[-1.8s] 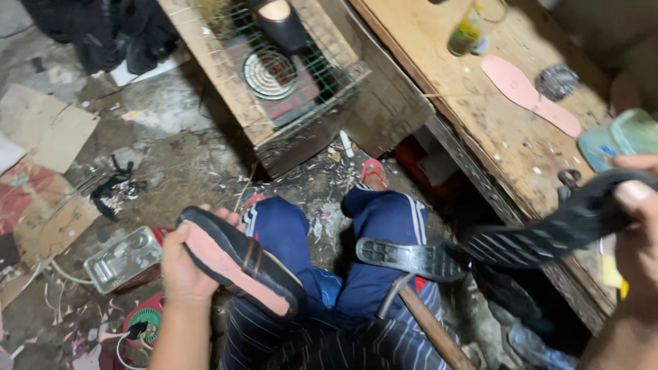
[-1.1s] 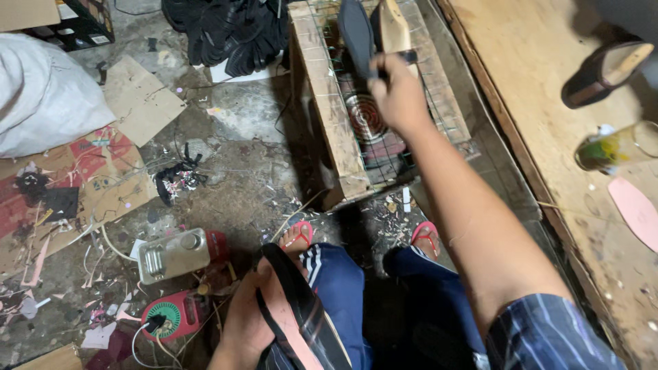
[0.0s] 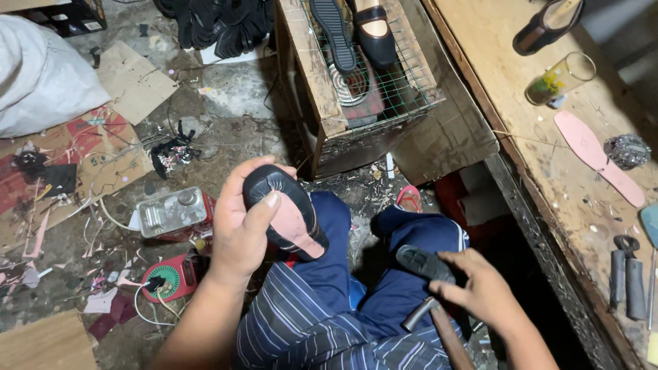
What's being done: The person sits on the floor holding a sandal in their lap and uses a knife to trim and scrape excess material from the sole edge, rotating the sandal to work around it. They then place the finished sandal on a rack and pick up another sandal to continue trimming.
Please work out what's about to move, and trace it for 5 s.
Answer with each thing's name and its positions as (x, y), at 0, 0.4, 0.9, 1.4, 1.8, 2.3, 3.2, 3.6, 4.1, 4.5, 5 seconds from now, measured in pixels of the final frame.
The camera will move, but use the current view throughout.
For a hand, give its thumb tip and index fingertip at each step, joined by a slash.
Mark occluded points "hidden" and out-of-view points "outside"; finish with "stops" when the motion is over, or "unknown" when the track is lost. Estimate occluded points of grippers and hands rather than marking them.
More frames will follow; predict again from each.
black strapped shoe on a wooden last: (286, 213) (296, 228) (282, 236) (288, 232) (287, 230) (276, 233) (273, 231) (274, 236) (278, 224) (268, 223) (348, 229)
black ribbed rubber sole: (427, 265) (448, 230) (457, 271) (443, 269) (431, 232) (298, 268) (293, 264) (298, 271) (273, 205) (262, 210) (345, 249)
left hand: (275, 200)/(270, 161) (294, 219)/(288, 180) (270, 232)/(262, 195) (272, 225)/(278, 187) (275, 216)/(286, 181) (301, 265)/(292, 203) (292, 239)/(284, 200) (285, 238)/(282, 205) (223, 158)/(217, 154) (226, 175)/(213, 164) (291, 235)/(279, 212)
right hand: (437, 285)/(443, 254) (480, 222)/(464, 206) (477, 261)/(483, 274) (455, 277)/(462, 250) (447, 259)/(447, 241) (324, 260)/(318, 250) (321, 253)/(315, 245) (319, 256)/(313, 248) (328, 251)/(325, 208) (318, 256)/(317, 214) (408, 267)/(412, 243)

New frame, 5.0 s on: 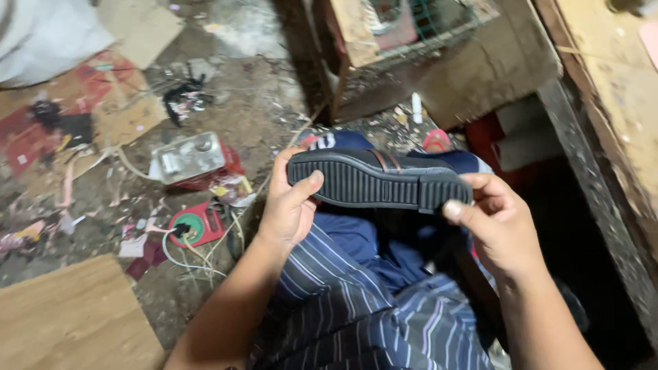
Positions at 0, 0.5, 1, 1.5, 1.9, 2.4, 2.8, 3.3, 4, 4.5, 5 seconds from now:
black strapped shoe on a wooden last: (378, 170) (394, 189) (401, 194) (393, 203) (375, 202) (353, 170) (390, 196) (395, 206) (403, 206) (405, 210) (377, 195)
black ribbed rubber sole: (378, 188) (391, 206) (397, 213) (388, 221) (367, 224) (360, 190) (385, 237) (392, 255) (395, 247) (395, 251) (384, 211)
left hand: (314, 176)/(301, 152) (354, 204)/(351, 168) (381, 213)/(366, 177) (446, 191)/(417, 203) (429, 174)/(415, 193) (357, 106)/(383, 132) (371, 150)/(383, 160) (386, 154)/(417, 161) (400, 181)/(427, 176) (426, 240)/(426, 183) (376, 213)/(366, 166)
right hand: (446, 211)/(451, 185) (450, 222)/(454, 213) (444, 227)/(450, 221) (437, 246)/(444, 225) (430, 262)/(443, 221) (449, 316)/(449, 282) (410, 249)/(436, 189) (410, 249)/(426, 221) (419, 236)/(437, 213) (418, 242)/(437, 221) (391, 219)/(401, 182)

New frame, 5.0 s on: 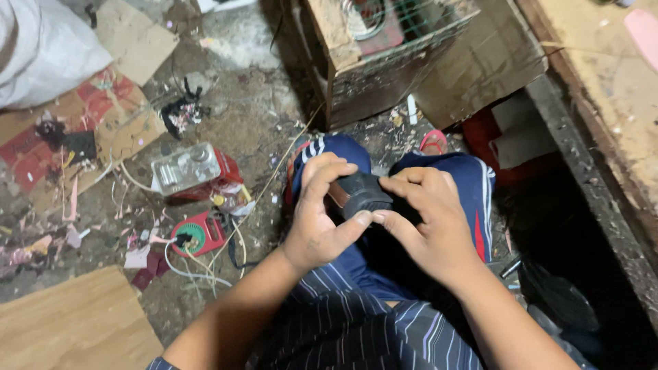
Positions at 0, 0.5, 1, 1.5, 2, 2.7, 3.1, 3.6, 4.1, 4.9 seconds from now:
black strapped shoe on a wooden last: (362, 195) (357, 198) (376, 194) (381, 194) (380, 193) (371, 196) (369, 199) (387, 192) (397, 196) (402, 201)
black ribbed rubber sole: (370, 211) (355, 217) (377, 208) (377, 211) (376, 212) (366, 213) (363, 215) (386, 211) (401, 216) (408, 221)
left hand: (362, 214)/(349, 167) (345, 221)/(342, 188) (341, 208)/(337, 182) (342, 208)/(345, 183) (341, 206)/(346, 185) (355, 217)/(346, 186) (354, 216)/(345, 192) (357, 211)/(358, 185) (399, 214)/(392, 180) (400, 222)/(394, 188)
right hand: (378, 219)/(386, 181) (360, 223)/(369, 205) (367, 218)/(378, 180) (384, 218)/(398, 190) (387, 209)/(402, 203) (377, 216)/(379, 196) (369, 211)/(384, 191) (421, 212)/(430, 187) (417, 210)/(431, 201) (433, 220)/(454, 206)

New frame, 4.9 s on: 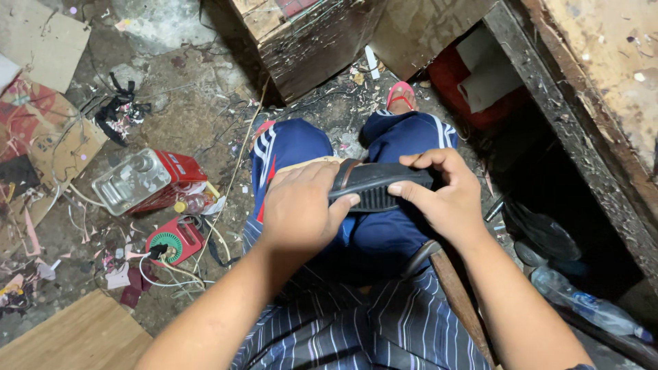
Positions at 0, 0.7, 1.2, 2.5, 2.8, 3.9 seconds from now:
black strapped shoe on a wooden last: (358, 177) (370, 186) (357, 154) (339, 187) (346, 186) (354, 187)
black ribbed rubber sole: (368, 197) (380, 203) (359, 149) (342, 203) (355, 202) (359, 204)
left hand: (357, 203)/(344, 165) (377, 221)/(378, 183) (372, 175)/(355, 132) (347, 201)/(335, 184) (349, 203)/(349, 171) (363, 203)/(349, 183)
right hand: (397, 189)/(416, 171) (410, 202)/(423, 188) (398, 223)/(444, 151) (355, 203)/(365, 183) (376, 212)/(385, 177) (386, 206)/(401, 183)

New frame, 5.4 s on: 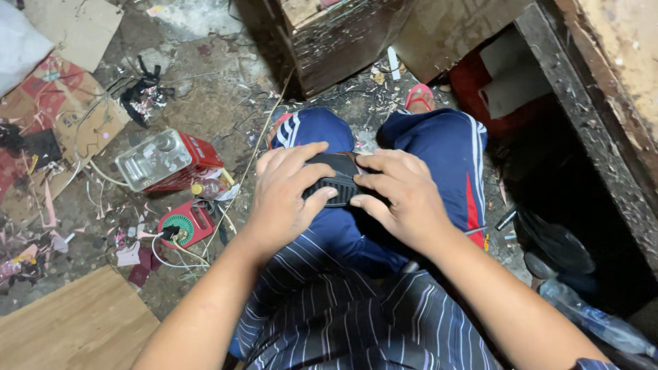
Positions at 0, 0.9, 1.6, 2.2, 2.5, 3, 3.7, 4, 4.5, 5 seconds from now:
black strapped shoe on a wooden last: (339, 173) (335, 171) (326, 174) (338, 185) (349, 191) (360, 198) (374, 158) (337, 171) (342, 194) (404, 195)
black ribbed rubber sole: (337, 192) (333, 190) (325, 196) (324, 205) (334, 208) (347, 218) (381, 178) (340, 192) (343, 215) (409, 213)
hammer with wooden handle: (416, 265) (416, 265) (416, 265) (416, 265) (416, 265) (428, 259) (439, 254) (443, 253) (457, 273) (477, 298)
left hand: (333, 195)/(330, 173) (322, 184)/(319, 163) (318, 186)/(305, 145) (332, 212)/(320, 174) (339, 215)/(328, 179) (358, 229)/(350, 183) (388, 188)/(377, 132) (354, 214)/(361, 146) (351, 238)/(349, 176) (411, 235)/(415, 177)
right hand: (359, 201)/(365, 180) (353, 189)/(357, 169) (341, 186)/(357, 167) (349, 207)/(350, 180) (357, 211)/(359, 176) (361, 231)/(355, 170) (427, 267)/(442, 235) (447, 271)/(448, 248) (370, 246)/(368, 179) (430, 228)/(436, 171)

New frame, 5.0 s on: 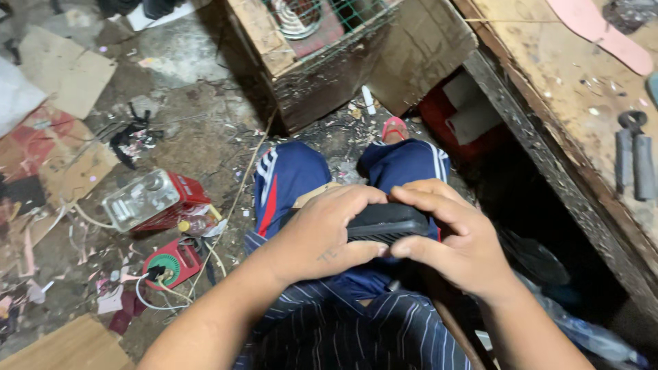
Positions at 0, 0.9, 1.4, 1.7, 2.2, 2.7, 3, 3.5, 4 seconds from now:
black strapped shoe on a wooden last: (375, 218) (368, 197) (357, 187) (359, 188) (363, 187) (361, 187) (367, 188) (334, 234) (329, 233)
black ribbed rubber sole: (380, 234) (371, 211) (357, 176) (359, 176) (363, 174) (362, 176) (367, 178) (355, 227) (345, 228)
hammer with wooden handle: (452, 313) (452, 313) (440, 297) (470, 244) (519, 198) (535, 208) (517, 226) (426, 251) (363, 205)
left hand: (384, 254)/(383, 201) (332, 248)/(320, 190) (320, 197)/(310, 166) (322, 184)/(314, 168) (323, 181)/(313, 163) (321, 181)/(309, 159) (333, 209)/(320, 163) (318, 195)/(320, 178) (325, 204)/(323, 182)
right hand: (400, 246)/(401, 196) (427, 196)/(429, 176) (436, 317)/(452, 316) (468, 296)/(473, 269) (436, 234)/(454, 204) (511, 237)/(507, 239) (476, 250)/(478, 244) (411, 228)/(414, 247) (357, 233)/(387, 233)

